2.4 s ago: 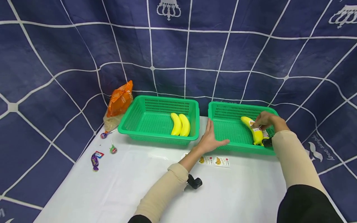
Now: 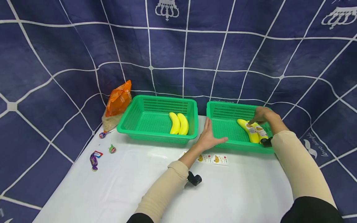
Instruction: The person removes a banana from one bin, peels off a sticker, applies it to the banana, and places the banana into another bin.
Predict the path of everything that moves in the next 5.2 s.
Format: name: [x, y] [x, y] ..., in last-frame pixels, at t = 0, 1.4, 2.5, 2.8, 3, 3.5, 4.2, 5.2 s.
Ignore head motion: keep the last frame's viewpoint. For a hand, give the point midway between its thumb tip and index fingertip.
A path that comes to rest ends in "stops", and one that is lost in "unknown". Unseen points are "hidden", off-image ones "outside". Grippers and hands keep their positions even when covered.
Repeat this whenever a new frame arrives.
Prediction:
left hand: [217, 128] [150, 117] [123, 121] unknown
right hand: [254, 123] [243, 128] [232, 131] [227, 129] [223, 129] [216, 125] [186, 116] [175, 117]

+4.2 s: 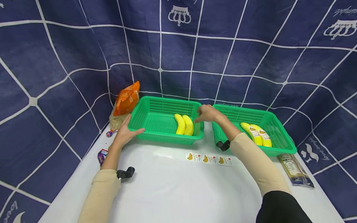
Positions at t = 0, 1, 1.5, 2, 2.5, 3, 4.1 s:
yellow banana: [181, 124] [181, 124] [181, 124] [181, 125] [180, 126] [179, 125] [190, 115]
right hand: [193, 118] [182, 118] [181, 117] [179, 119] [177, 122] [176, 121] [187, 109]

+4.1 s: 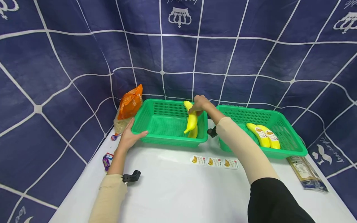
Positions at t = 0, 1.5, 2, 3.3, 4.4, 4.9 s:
yellow banana: [192, 117] [220, 164] [220, 182] [221, 188] stops
right hand: [190, 111] [218, 159] [218, 179] [220, 187] stops

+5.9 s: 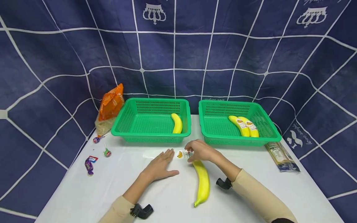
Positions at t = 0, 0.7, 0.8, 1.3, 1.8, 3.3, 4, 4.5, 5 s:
white sticker with banana picture: [183, 155] [183, 155] [183, 155] [182, 155] [182, 154] [185, 153] [191, 155] [195, 159] [199, 160]
right hand: [185, 158] [180, 159] [180, 159] [181, 159] [179, 156] [182, 152] [189, 151] [195, 156] [199, 157]

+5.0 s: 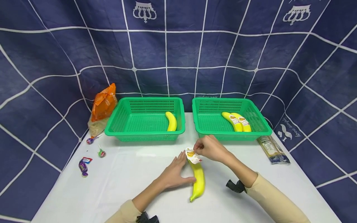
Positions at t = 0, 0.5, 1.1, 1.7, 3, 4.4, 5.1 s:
white sticker with banana picture: [194, 157] [198, 157] [198, 166] [198, 169] [198, 169] [196, 170] [195, 172]
right hand: [193, 154] [199, 155] [199, 164] [199, 168] [199, 168] [198, 176] [197, 174]

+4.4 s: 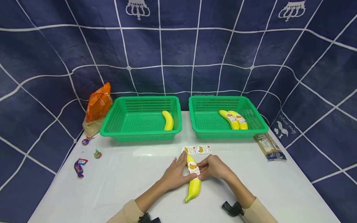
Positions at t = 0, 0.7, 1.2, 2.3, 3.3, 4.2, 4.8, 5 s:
left hand: [190, 165] [186, 162] [186, 162] [188, 171] [188, 164] [200, 122] stops

